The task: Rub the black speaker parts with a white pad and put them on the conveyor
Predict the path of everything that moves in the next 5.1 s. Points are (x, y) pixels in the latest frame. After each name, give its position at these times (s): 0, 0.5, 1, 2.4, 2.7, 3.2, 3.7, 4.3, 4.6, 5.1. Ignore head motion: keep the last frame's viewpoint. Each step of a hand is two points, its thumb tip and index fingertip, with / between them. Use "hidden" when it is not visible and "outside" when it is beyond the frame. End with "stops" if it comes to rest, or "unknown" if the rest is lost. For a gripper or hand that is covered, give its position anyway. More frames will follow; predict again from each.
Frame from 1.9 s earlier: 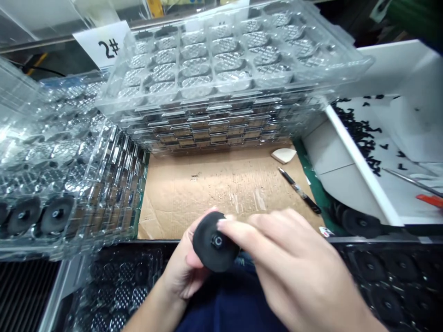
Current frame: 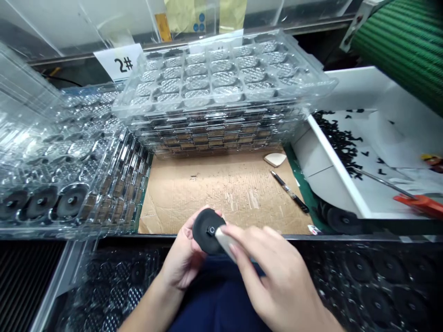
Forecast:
black rounded speaker part: (210, 231) (207, 231) (189, 235) (176, 243) (166, 234) (188, 232) (184, 219) (183, 223) (189, 221) (182, 218)
white wedge-shaped pad: (226, 243) (251, 228) (176, 252) hidden (206, 225) (196, 224) (217, 226) (169, 211) (224, 207) (202, 206)
left hand: (203, 243)/(209, 210) (202, 245)/(205, 208) (190, 248)/(194, 215) (165, 235)/(190, 218) (153, 241)/(174, 211) (181, 242)/(190, 210) (173, 223)/(184, 200) (190, 227)/(193, 211) (178, 227)/(191, 202) (180, 234)/(160, 194)
right hand: (233, 247)/(215, 235) (244, 238)/(234, 215) (194, 252)/(177, 246) (173, 221)/(159, 225) (216, 221)/(208, 219) (211, 230)/(185, 228) (224, 218)/(218, 214) (185, 225)/(170, 216) (228, 207)/(218, 201) (217, 208)/(209, 200)

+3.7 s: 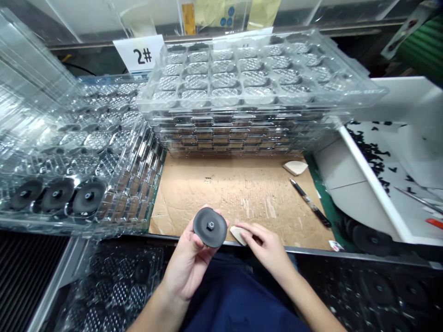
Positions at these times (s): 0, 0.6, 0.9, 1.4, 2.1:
black rounded speaker part: (210, 227) (211, 232) (220, 231) (210, 226) (208, 263)
white wedge-shaped pad: (239, 235) (203, 220) (257, 219) (223, 212) (223, 212)
left hand: (202, 232)/(205, 205) (221, 237)/(220, 219) (211, 239)/(219, 210) (208, 244)/(184, 197) (217, 294)/(196, 203)
right hand: (246, 227)/(238, 222) (221, 238)/(204, 225) (259, 219)/(247, 211) (239, 216)/(231, 207) (218, 268)/(212, 263)

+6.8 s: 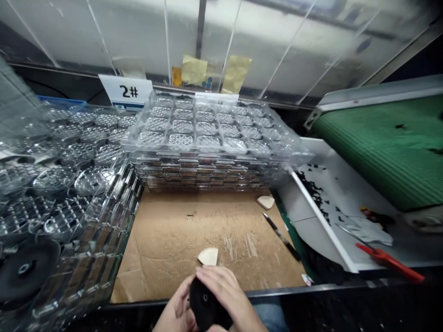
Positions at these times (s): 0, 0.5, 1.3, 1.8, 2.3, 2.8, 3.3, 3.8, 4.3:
black rounded speaker part: (207, 302) (177, 250) (193, 253) (203, 256) (208, 287) (195, 253) (200, 257) (205, 266) (198, 274)
white wedge-shaped pad: (208, 256) (204, 251) (199, 260) (220, 252) (187, 256) (219, 261) (207, 267) (219, 263) hidden
left hand: (190, 309)/(200, 277) (166, 252)/(171, 236) (199, 256)/(196, 241) (199, 267)/(200, 238) (197, 262)/(218, 264) (184, 255)/(195, 237) (204, 265)/(197, 239) (196, 278)/(203, 244) (181, 283)/(197, 250)
right hand: outside/(198, 276) (213, 256)/(202, 248) (199, 258)/(187, 256) (224, 258)/(211, 253) (208, 249)/(194, 257) (219, 265)/(215, 255) (209, 264)/(195, 257) (227, 270)/(210, 264) (221, 278)/(211, 267)

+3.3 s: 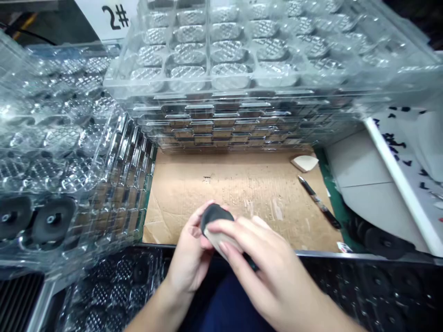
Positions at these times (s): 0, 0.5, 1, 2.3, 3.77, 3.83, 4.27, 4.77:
black rounded speaker part: (216, 221) (220, 234) (212, 240) (266, 300) (213, 268) (206, 270) (194, 275) hidden
white wedge-shaped pad: (221, 242) (238, 237) hidden (263, 302) (211, 244) (233, 228) (251, 229) outside
left hand: (220, 231)/(213, 202) (208, 249)/(218, 209) (190, 250)/(212, 214) (253, 290)/(251, 228) (194, 284)/(216, 233) (183, 284)/(210, 233) (174, 293)/(201, 238) unknown
right hand: (226, 233)/(208, 224) (249, 241)/(227, 232) (240, 236)/(230, 226) (300, 278)/(257, 264) (242, 243)/(218, 237) (242, 226)/(224, 217) (251, 231)/(243, 217) (231, 322)/(194, 312)

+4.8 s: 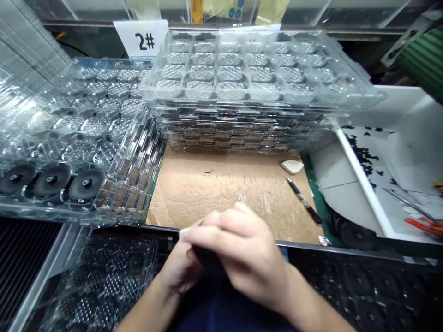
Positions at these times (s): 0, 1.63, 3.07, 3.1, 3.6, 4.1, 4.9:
black rounded speaker part: hidden (216, 239) (205, 248) (207, 231) (200, 217) (204, 222) (210, 233)
white wedge-shaped pad: (183, 233) (216, 214) (179, 222) (193, 203) (232, 205) (191, 233) (209, 227)
right hand: (222, 237)/(197, 235) (232, 234)/(211, 227) (209, 223)/(187, 221) (215, 212)/(197, 208) (227, 210)/(219, 199) (215, 239)/(197, 228) (238, 230)/(228, 228)

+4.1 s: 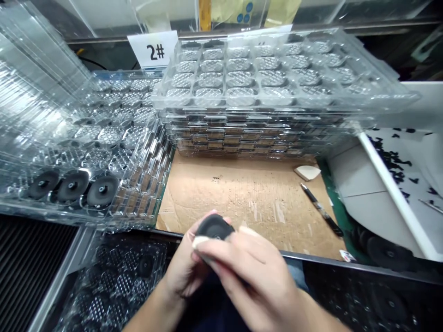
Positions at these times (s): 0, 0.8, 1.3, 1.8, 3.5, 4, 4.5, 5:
black rounded speaker part: (214, 232) (220, 245) (243, 272) (229, 246) hidden (222, 246) (226, 264) (221, 237)
white wedge-shaped pad: (201, 245) (220, 240) (232, 236) (239, 223) (205, 241) (244, 220) (201, 245) (257, 260)
left hand: (213, 244)/(219, 216) (203, 246)/(223, 219) (238, 264)/(248, 231) (228, 268)/(222, 219) unknown
right hand: (226, 253)/(207, 240) (249, 239)/(238, 237) (257, 250)/(230, 247) (259, 232)/(237, 233) (240, 236)/(217, 237) (246, 225)/(234, 218) (235, 247)/(212, 251) (252, 247)/(239, 246)

